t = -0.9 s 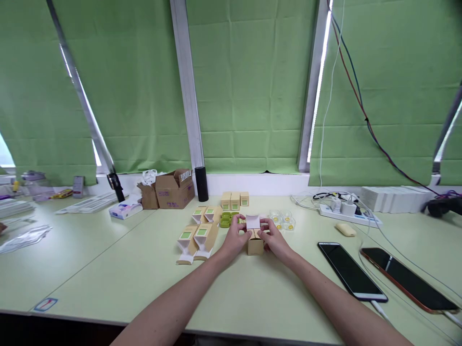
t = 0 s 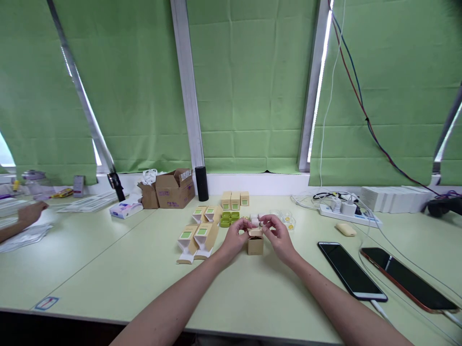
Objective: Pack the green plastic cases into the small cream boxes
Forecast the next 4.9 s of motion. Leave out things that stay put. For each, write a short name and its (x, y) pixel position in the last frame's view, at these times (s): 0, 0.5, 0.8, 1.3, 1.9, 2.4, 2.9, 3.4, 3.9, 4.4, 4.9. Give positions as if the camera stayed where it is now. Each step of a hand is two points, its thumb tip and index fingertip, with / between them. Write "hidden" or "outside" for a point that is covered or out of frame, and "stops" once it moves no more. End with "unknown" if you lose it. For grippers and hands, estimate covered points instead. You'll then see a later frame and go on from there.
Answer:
small cream box: (256, 242) (255, 242) (255, 242) (255, 242) (255, 242) (255, 241) (256, 239) (255, 238) (256, 237) (256, 237) (248, 199)
left hand: (255, 232)/(252, 229) (249, 227)/(250, 227) (254, 226)/(252, 227) (254, 232)/(253, 228) (254, 235)/(253, 227) (251, 230)/(252, 225) (246, 229)/(249, 222) (239, 225)/(242, 223) (256, 240)/(260, 224) (254, 240)/(262, 226) (244, 203)/(251, 192)
right hand: (263, 229)/(261, 223) (260, 232)/(260, 232) (259, 234)/(260, 235) (261, 233)/(261, 237) (261, 234)/(260, 226) (263, 241)/(259, 221) (263, 240)/(259, 221) (269, 237)/(264, 229) (268, 242)/(265, 241) (267, 242)/(263, 237) (265, 242)/(262, 235)

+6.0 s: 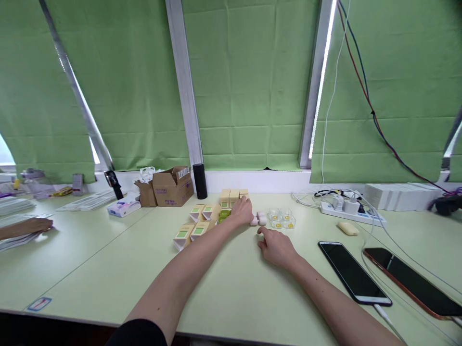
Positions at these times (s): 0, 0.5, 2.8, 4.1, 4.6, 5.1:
green plastic case: hidden hidden (240, 230) (253, 223) stops
left hand: (248, 215)/(250, 207) (249, 214)/(249, 204) (235, 235)/(237, 238) (247, 228)/(251, 217) (251, 222)/(255, 229) (244, 231)/(251, 211)
right hand: (263, 243)/(260, 234) (263, 244)/(259, 235) (260, 240)/(257, 232) (258, 229)/(258, 214) (258, 230)/(255, 216) (255, 230)/(256, 219)

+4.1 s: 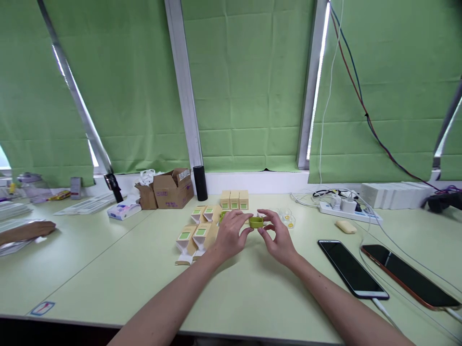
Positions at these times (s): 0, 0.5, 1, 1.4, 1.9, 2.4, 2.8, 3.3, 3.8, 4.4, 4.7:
green plastic case: (256, 222) (257, 223) (256, 224) (255, 227) (241, 214) (241, 214) (240, 213) (244, 217) (247, 220) stops
small metal-pronged insert: hidden hidden hidden hidden hidden hidden hidden (248, 239) (258, 220) (258, 221) (259, 224)
left hand: (250, 227)/(254, 217) (254, 221)/(257, 228) (247, 230)/(253, 211) (248, 232)/(260, 222) (243, 222)/(238, 209) (243, 223)/(238, 209) (243, 221)/(237, 208) (246, 225)/(242, 211) (249, 229)/(247, 213) stops
right hand: (260, 228)/(260, 213) (260, 229)/(257, 215) (258, 229)/(258, 218) (255, 230)/(255, 220) (261, 234)/(251, 228) (247, 230)/(243, 228) (253, 232)/(247, 232) (254, 239)/(246, 240) (262, 218)/(261, 220) (261, 221)/(262, 219) (259, 225)/(260, 223)

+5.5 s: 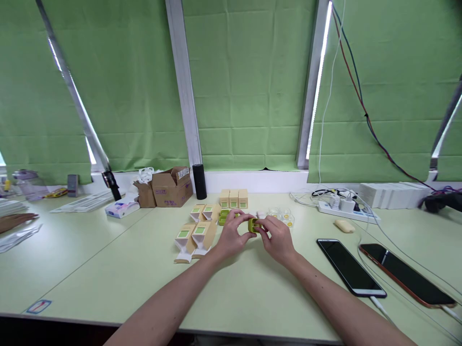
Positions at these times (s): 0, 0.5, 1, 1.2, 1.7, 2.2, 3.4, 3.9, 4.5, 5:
left hand: (254, 234)/(254, 219) (255, 235)/(255, 220) (255, 236)/(256, 221) (255, 236)/(256, 221) (251, 231)/(251, 216) (251, 223)/(252, 218) (252, 223)/(251, 226) (253, 222)/(250, 226) (246, 218)/(246, 223) (247, 230)/(249, 214)
right hand: (260, 226)/(256, 226) (261, 227)/(256, 229) (260, 228)/(256, 231) (260, 228)/(255, 231) (262, 232)/(254, 214) stops

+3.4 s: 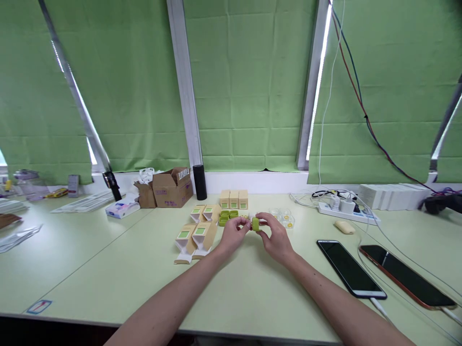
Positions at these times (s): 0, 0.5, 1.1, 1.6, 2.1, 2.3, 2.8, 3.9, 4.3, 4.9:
left hand: (252, 223)/(251, 227) (253, 222)/(250, 226) (246, 219)/(246, 224) (247, 231)/(249, 215) (252, 230)/(253, 217) (251, 230)/(252, 218) (252, 230)/(253, 218) (252, 229)/(252, 214) (249, 230)/(250, 212) (254, 234)/(259, 216)
right hand: (261, 229)/(255, 218) (261, 229)/(256, 217) (262, 229)/(256, 217) (261, 229)/(255, 216) (260, 230)/(250, 224) (260, 230)/(250, 226) (260, 230)/(250, 226) (260, 228)/(251, 224) (264, 217)/(263, 223) (261, 218)/(263, 230)

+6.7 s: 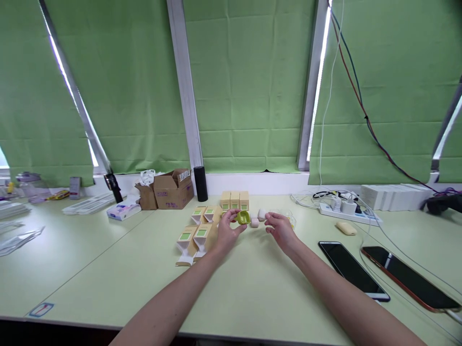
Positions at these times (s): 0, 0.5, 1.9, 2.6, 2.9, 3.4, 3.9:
green plastic case: (244, 217) (245, 218) (249, 224) (252, 225) (253, 226) (252, 222) (251, 227)
small white plastic cap: (261, 215) (261, 220) (257, 223) (258, 224) (258, 225) (258, 223) (255, 227)
left hand: (246, 225)/(240, 212) (248, 226)/(242, 213) (250, 231)/(249, 218) (254, 235)/(251, 220) (255, 236)/(251, 222) (255, 228)/(252, 216) (250, 223)/(255, 230)
right hand: (265, 214)/(262, 217) (261, 223)/(263, 218) (256, 225)/(257, 221) (257, 222)/(257, 226) (257, 222)/(257, 227) (259, 219)/(257, 228) (255, 234)/(251, 221)

